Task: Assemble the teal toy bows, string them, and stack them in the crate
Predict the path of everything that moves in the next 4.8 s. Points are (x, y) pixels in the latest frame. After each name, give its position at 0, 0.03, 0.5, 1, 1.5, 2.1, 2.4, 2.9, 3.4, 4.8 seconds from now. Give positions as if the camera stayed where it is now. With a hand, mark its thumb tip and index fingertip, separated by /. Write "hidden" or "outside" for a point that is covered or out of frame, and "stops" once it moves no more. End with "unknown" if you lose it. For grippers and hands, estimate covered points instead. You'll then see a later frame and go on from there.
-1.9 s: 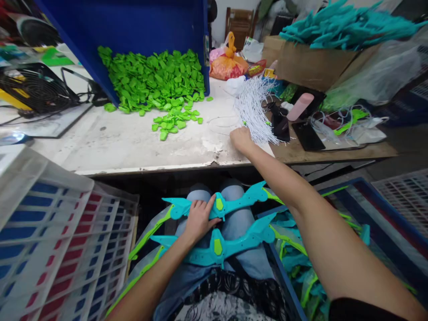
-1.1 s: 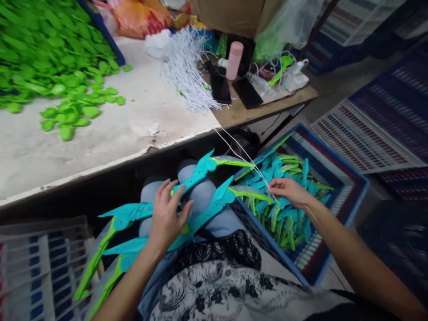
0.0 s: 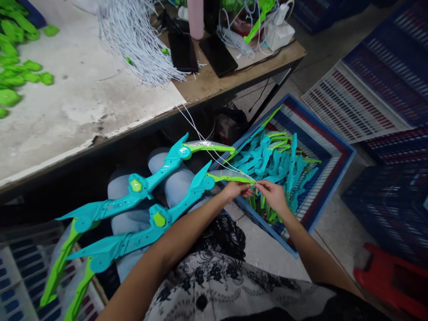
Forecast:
teal and green toy bow: (137, 190) (137, 190) (137, 190) (137, 190) (137, 190) (137, 188) (138, 187) (130, 191) (141, 185) (151, 170)
white bowstring: (217, 161) (217, 162) (206, 217) (196, 222) (177, 230) stops
white bowstring: (219, 157) (219, 157) (230, 165) (244, 177) (220, 146) (215, 142) (228, 140) (224, 154) (152, 164) (74, 219)
left hand: (252, 185)/(252, 188) (251, 185)/(251, 189) (153, 249)/(145, 265) (130, 245)/(132, 236) (212, 157)/(216, 158) (221, 156)/(226, 156) (229, 156)/(231, 157) (228, 155)/(227, 159) (37, 189)/(34, 199) outside
right hand: (257, 183)/(256, 183) (257, 182)/(256, 182) (257, 184)/(259, 185) (266, 178)/(267, 180) (245, 147)/(248, 147) (236, 148)/(234, 149) (234, 151)/(233, 151) (226, 156)/(227, 143) (233, 148)/(235, 132) (134, 181)/(115, 181)

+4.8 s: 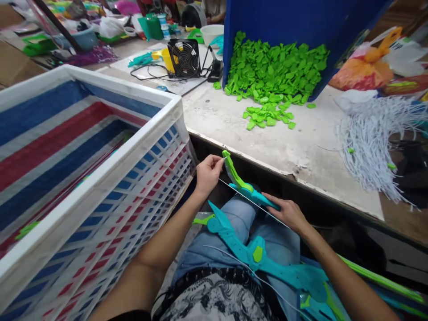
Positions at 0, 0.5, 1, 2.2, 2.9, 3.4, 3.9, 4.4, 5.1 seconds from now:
teal and green toy bow: (284, 212) (284, 213) (283, 218) (282, 224) (285, 227) (287, 230) (291, 246) (277, 244) (277, 240)
teal and green toy bow: (257, 255) (257, 255) (257, 255) (257, 255) (257, 255) (257, 255) (257, 255) (257, 255) (265, 269)
white bowstring: (257, 277) (257, 277) (257, 277) (257, 277) (257, 277) (257, 277) (257, 277) (262, 290) (271, 317)
white bowstring: (278, 219) (278, 218) (276, 222) (288, 232) (309, 238) (314, 241) (311, 252) (279, 267) (281, 281)
left hand: (224, 159)/(224, 162) (226, 157)/(226, 160) (226, 162)/(222, 161) (214, 161)/(214, 162) (219, 159)/(215, 162) (225, 163)/(224, 164) (226, 171)/(227, 173) (209, 255)/(210, 250) (210, 260)/(210, 264)
right hand: (270, 206)/(262, 193) (269, 206)/(262, 193) (261, 196)/(257, 186) (217, 173)/(216, 175) (219, 163)/(214, 155) (226, 162)/(224, 163) (231, 170)/(228, 172) (206, 219)/(200, 219) (202, 221)/(194, 210)

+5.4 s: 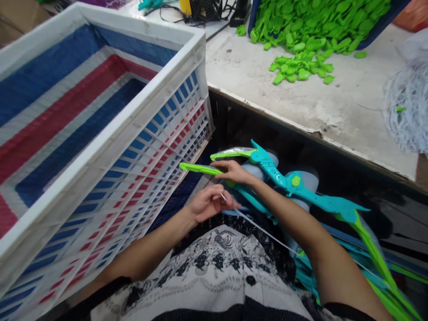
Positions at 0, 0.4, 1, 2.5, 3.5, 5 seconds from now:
white bowstring: (281, 243) (275, 254) (257, 230) (260, 210) (269, 226) (284, 231)
left hand: (226, 191)/(221, 203) (233, 198)/(234, 199) (209, 147)/(211, 149) (222, 144)/(227, 146) (216, 128)/(214, 134) (196, 165)/(201, 159)
right hand: (215, 178)/(209, 166) (227, 176)/(222, 163) (226, 174)/(223, 163) (254, 103)/(254, 107) (217, 129)/(206, 124) (255, 146)/(252, 149)

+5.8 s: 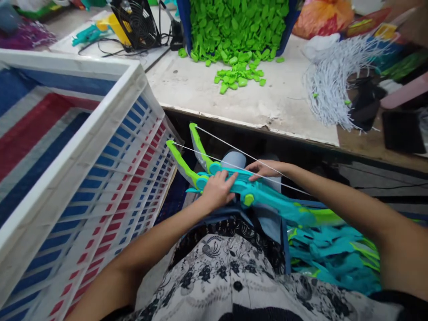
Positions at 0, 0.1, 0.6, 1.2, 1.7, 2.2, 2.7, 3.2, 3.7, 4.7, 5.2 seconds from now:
teal and green toy bow: (253, 185) (248, 182) (251, 172) outside (17, 187) outside (36, 184) (21, 187) (18, 183) (39, 179) (27, 175)
teal and green toy bow: (247, 197) (246, 191) (247, 183) outside (41, 196) (15, 191) (59, 189) (53, 191) (47, 186) (66, 182) (66, 182)
white bowstring: (251, 174) (250, 170) (257, 150) outside outside outside (15, 181) (4, 183) outside hidden hidden
white bowstring: (261, 163) (259, 163) (258, 143) outside outside outside (6, 179) outside outside hidden hidden
left hand: (233, 195)/(236, 176) (233, 187)/(234, 170) (229, 165)/(237, 161) outside (45, 208)/(43, 202) (21, 205)/(34, 203) (57, 199)/(60, 192) (47, 203)/(52, 198) (40, 191)/(43, 188) (52, 181)/(48, 182) (25, 167)/(37, 169)
right hand: (251, 179)/(244, 176) (249, 179)/(242, 177) (285, 142)/(283, 139) (88, 131)/(60, 120) (72, 139)/(64, 137) (71, 139)/(64, 137) (75, 140)/(43, 136) (80, 142)/(45, 135) (75, 139)/(41, 136) (89, 144)/(80, 138) (65, 137)/(69, 138)

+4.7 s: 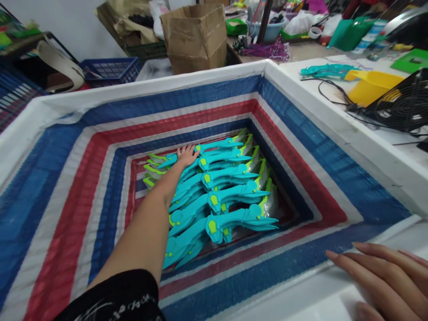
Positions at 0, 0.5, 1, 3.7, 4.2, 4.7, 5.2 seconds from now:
left hand: (198, 151)/(194, 146) (204, 140)/(202, 141) outside unknown
right hand: (352, 300)/(329, 257) (359, 292)/(332, 260) outside outside unknown

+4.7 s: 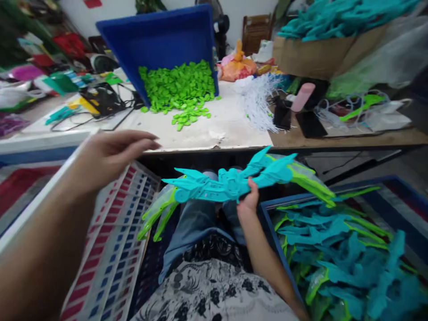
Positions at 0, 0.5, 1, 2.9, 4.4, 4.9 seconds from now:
teal and green toy bow: (234, 178) (207, 188) (214, 179) (219, 181) stops
teal and green toy bow: (231, 189) (213, 226) (207, 212) stops
small green plastic cap: hidden hidden hidden (230, 134) (216, 178) (220, 179)
left hand: (145, 140)/(150, 138) (212, 197)/(209, 175) (216, 185)/(212, 166) unknown
right hand: (250, 180)/(248, 175) (226, 210)/(222, 210) (210, 172)/(210, 174) (231, 127)/(231, 130) (216, 178)/(216, 175) (219, 182)/(216, 171)

